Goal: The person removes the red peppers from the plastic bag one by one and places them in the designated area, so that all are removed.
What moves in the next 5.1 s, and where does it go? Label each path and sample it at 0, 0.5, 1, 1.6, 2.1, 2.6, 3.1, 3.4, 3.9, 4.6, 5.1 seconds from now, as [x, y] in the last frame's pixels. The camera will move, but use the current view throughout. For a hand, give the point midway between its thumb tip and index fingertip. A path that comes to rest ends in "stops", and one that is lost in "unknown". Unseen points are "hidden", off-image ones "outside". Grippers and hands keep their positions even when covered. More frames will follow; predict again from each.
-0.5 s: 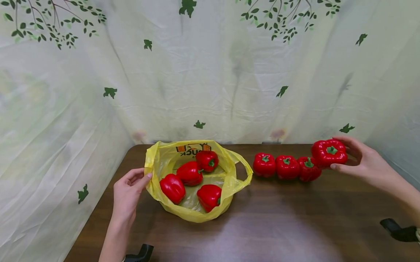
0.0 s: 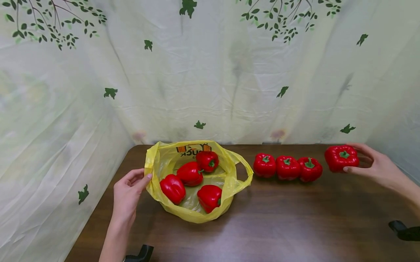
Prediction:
red bell pepper: [341, 159] [336, 168] [334, 170] [336, 171] [335, 170] stops
right hand: [337, 156] [333, 164] [331, 165] [330, 166] [330, 166] [333, 165] [334, 163] [323, 163] [297, 163] [259, 163] [228, 173]

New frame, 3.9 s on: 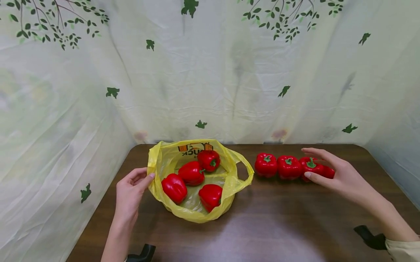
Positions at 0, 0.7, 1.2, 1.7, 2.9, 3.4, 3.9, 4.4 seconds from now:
red bell pepper: [211, 196] [211, 196] [211, 196] [211, 196] [210, 195] [208, 188] [210, 182] [214, 176]
right hand: [298, 163] [260, 162] [230, 173] [208, 183] [200, 196] [201, 188] [203, 183] [208, 175]

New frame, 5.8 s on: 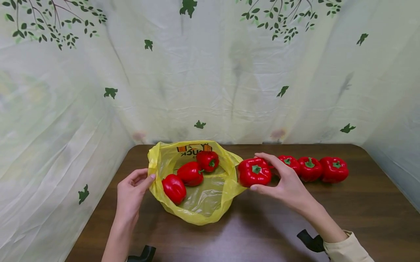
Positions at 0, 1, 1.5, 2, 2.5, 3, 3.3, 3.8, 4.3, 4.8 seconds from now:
red bell pepper: [255, 172] [270, 188] [269, 186] [268, 183] stops
right hand: [247, 171] [264, 185] [264, 183] [264, 180] [264, 181] [270, 180] [268, 178] [243, 180] [213, 180] [190, 179]

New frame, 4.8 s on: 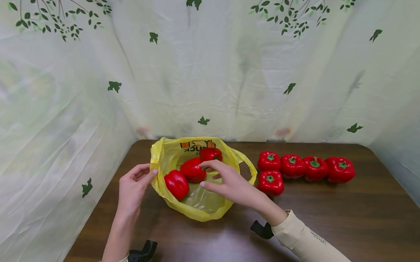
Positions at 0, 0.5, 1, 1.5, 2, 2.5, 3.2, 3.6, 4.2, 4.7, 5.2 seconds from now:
red bell pepper: [177, 185] [177, 185] [175, 185] [178, 188] [179, 186] [179, 187] [188, 178] [195, 175] [211, 176] [235, 176] [259, 172]
right hand: [194, 176] [175, 178] [166, 177] [167, 184] [168, 185] [170, 188] [184, 175] [191, 174] [209, 176] [230, 175] [255, 172]

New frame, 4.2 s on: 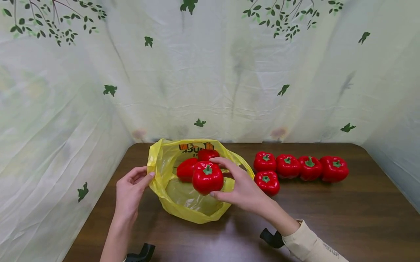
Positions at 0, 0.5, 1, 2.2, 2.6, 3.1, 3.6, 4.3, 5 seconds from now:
red bell pepper: [207, 178] [231, 176] [254, 172] [301, 181] [298, 186] [296, 185] [295, 185] [293, 188] [293, 188]
right hand: [205, 177] [226, 176] [250, 172] [295, 182] [292, 186] [291, 185] [289, 185] [291, 187] [295, 180]

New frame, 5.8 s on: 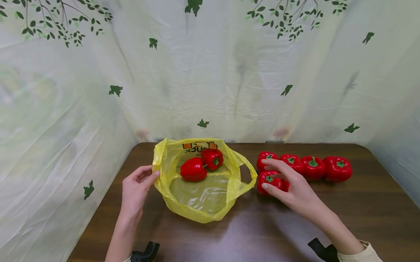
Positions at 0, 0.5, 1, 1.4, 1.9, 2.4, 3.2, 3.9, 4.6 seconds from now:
red bell pepper: [194, 170] [194, 170] [194, 170] [194, 170] [193, 171] [189, 176] [190, 179] [200, 173] [214, 175]
right hand: [256, 174] [222, 170] [203, 168] [195, 166] [190, 167] [188, 171] [189, 177] [195, 170] [206, 173]

